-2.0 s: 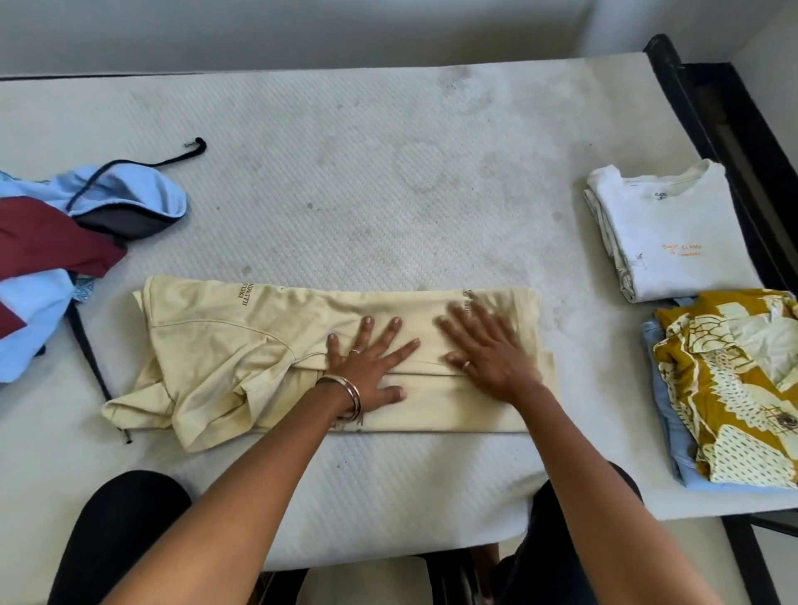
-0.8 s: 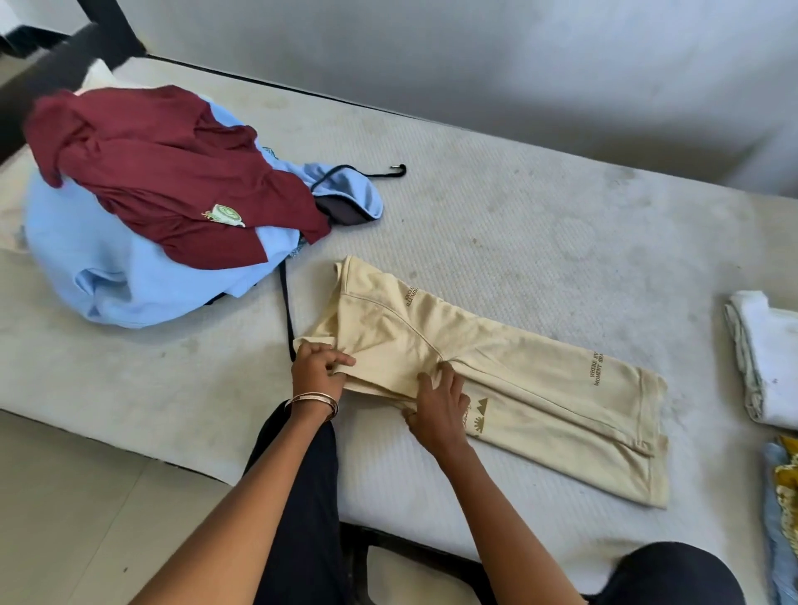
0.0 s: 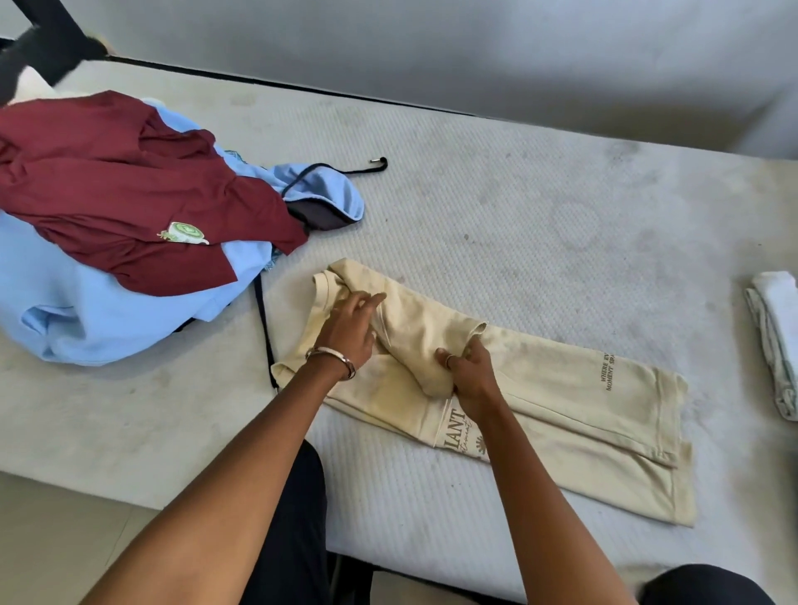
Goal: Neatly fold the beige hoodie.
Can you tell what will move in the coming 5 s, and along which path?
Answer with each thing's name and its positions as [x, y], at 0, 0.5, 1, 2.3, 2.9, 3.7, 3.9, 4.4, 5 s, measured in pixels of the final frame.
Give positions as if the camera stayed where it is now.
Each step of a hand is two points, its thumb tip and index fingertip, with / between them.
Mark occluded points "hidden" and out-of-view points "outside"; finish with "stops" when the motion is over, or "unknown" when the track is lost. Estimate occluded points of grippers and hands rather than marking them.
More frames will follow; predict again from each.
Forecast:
beige printed shirt: [494, 397] [487, 394] [485, 393] [482, 387] [485, 394] [477, 387] [477, 387] [477, 389] [436, 375]
left hand: [368, 328]/[380, 294] [339, 275]/[351, 271] [323, 262]/[322, 257] [325, 288]/[343, 262] [338, 288]/[332, 253] [443, 395]/[466, 362] [447, 397]/[477, 349] [521, 458]/[550, 416] [512, 402]/[486, 397]
right hand: [436, 351]/[441, 340] [435, 372]/[426, 366] [440, 355]/[435, 344] [459, 357]/[462, 348] [464, 346]/[489, 318] [565, 408]/[589, 377] [626, 416]/[670, 411] [652, 436]/[669, 432] [569, 428]/[561, 409]

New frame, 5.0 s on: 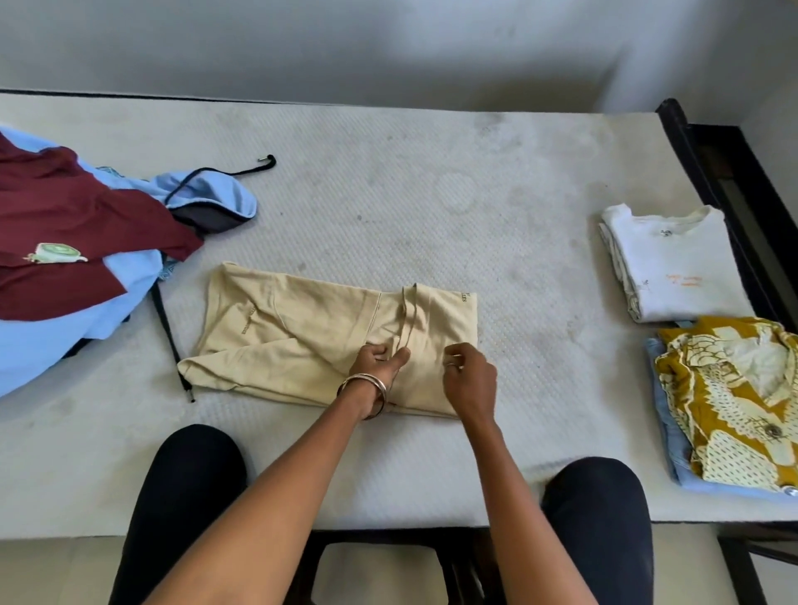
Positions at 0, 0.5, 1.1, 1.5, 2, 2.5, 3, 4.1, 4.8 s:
beige printed shirt: [337, 343] [334, 342] [335, 343] [330, 340] [294, 321] [264, 336] [263, 335] [273, 337] [281, 243]
left hand: [412, 353]/[393, 357] [391, 381]/[373, 355] [392, 386]/[394, 328] [447, 343]/[432, 339] [270, 310]/[267, 297] [204, 326]/[197, 295] [278, 344]/[260, 327] [201, 329]/[197, 337] [244, 271]/[297, 276]
right hand: [457, 363]/[451, 350] [439, 370]/[470, 342] [443, 353]/[470, 346] [438, 359]/[432, 347] [390, 352]/[378, 332] [297, 328]/[324, 334] [334, 294]/[336, 283] [308, 327]/[328, 340] [294, 271]/[280, 236]

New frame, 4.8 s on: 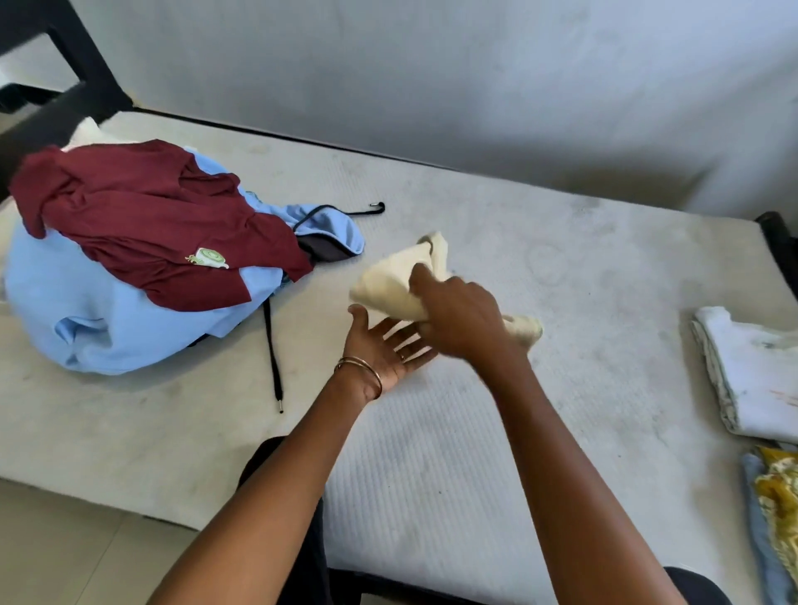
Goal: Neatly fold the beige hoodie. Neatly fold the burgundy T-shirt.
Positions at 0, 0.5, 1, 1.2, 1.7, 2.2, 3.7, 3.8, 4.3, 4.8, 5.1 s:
beige printed shirt: [421, 289] [454, 422] [452, 425] [452, 425] [451, 425] [449, 428] [769, 374] [767, 376] [776, 375] stops
left hand: [371, 305]/[414, 318] [425, 429]/[393, 405] [413, 390]/[395, 383] [406, 383]/[399, 386] [416, 400]/[385, 398] [399, 408]/[396, 425] [754, 404]/[715, 354] [750, 400]/[709, 359] [649, 401]/[654, 404] [305, 332]/[320, 328] [138, 294]/[132, 275]
right hand: [426, 316]/[420, 282] [450, 460]/[457, 446] [424, 360]/[437, 351] [417, 340]/[427, 351] [499, 392]/[526, 399] [504, 428]/[510, 448] [797, 405]/[796, 391] outside [693, 415]/[683, 396] [459, 366]/[437, 342] [314, 311]/[305, 303]

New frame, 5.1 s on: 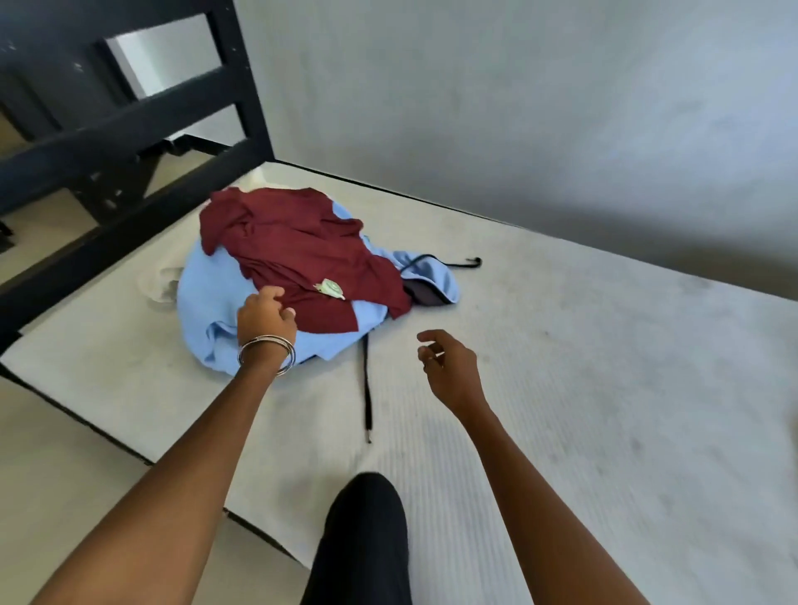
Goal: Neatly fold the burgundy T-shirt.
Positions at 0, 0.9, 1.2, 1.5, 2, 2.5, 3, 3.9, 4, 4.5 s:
burgundy T-shirt: [302, 256] [376, 247] [528, 304] [627, 421] [685, 510] [703, 472] [694, 492] [730, 443] [718, 393] [653, 416]
left hand: [283, 313]/[281, 296] [383, 125]/[395, 136] [489, 174]/[479, 189] [512, 322]/[503, 320] outside/[744, 373] [711, 272]/[688, 303] outside [727, 258]/[706, 212] [745, 213]/[762, 172] outside
right hand: [427, 352]/[419, 343] [414, 324]/[423, 304] [607, 327]/[606, 329] outside outside [767, 385]/[781, 363] outside/[772, 336] outside outside [764, 345]/[775, 302]

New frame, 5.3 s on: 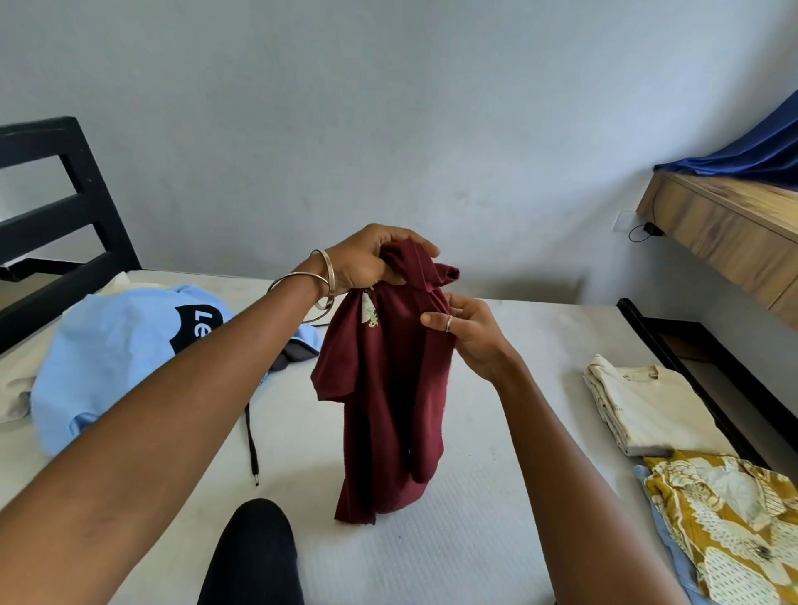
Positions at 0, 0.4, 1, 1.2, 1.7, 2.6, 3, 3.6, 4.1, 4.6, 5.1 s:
burgundy T-shirt: [389, 380] [402, 363] [387, 354] [389, 351] [378, 354] [390, 425] [406, 390] [418, 279] [409, 437] [410, 446] [409, 445]
left hand: [397, 284]/[428, 256] [402, 272]/[394, 249] [417, 245]/[415, 237] [407, 240]/[410, 234] [330, 234]/[326, 224] [320, 416]/[311, 387] [351, 312]/[350, 322] [344, 285]/[334, 267] [327, 506]/[321, 500] [382, 503]/[365, 494] [390, 518]/[394, 476]
right hand: [423, 325]/[423, 314] [478, 301]/[472, 296] [449, 398]/[435, 425] [425, 371]/[409, 399] [511, 328]/[499, 336] [516, 406]/[526, 394] [508, 346]/[495, 352] [539, 329]/[535, 291] [540, 537]/[527, 532] [509, 526]/[530, 514] [562, 550]/[557, 548]

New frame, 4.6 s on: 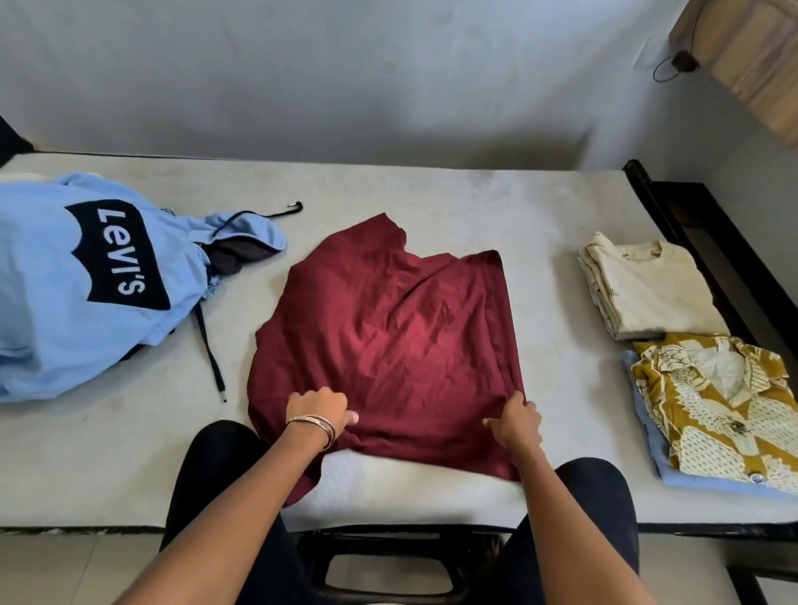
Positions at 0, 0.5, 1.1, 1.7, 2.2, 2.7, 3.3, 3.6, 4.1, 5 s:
burgundy T-shirt: [387, 352] [387, 350] [397, 350] [406, 338] [398, 330] [392, 332] [403, 347] [406, 346] [404, 343] [407, 310]
left hand: [359, 413]/[342, 404] [370, 422]/[372, 381] [368, 276]/[378, 253] [358, 243]/[339, 233] [356, 221]/[340, 209] [355, 388]/[337, 362] [347, 445]/[378, 425] [337, 421]/[310, 402] [290, 425]/[284, 432] [321, 361]/[317, 377]
right hand: [492, 421]/[513, 407] [543, 440]/[537, 436] [473, 278]/[494, 276] [522, 249]/[527, 254] [506, 252]/[521, 246] [493, 395]/[524, 389] [558, 444]/[561, 433] [466, 467]/[476, 422] [533, 453]/[525, 438] [495, 381]/[494, 403]

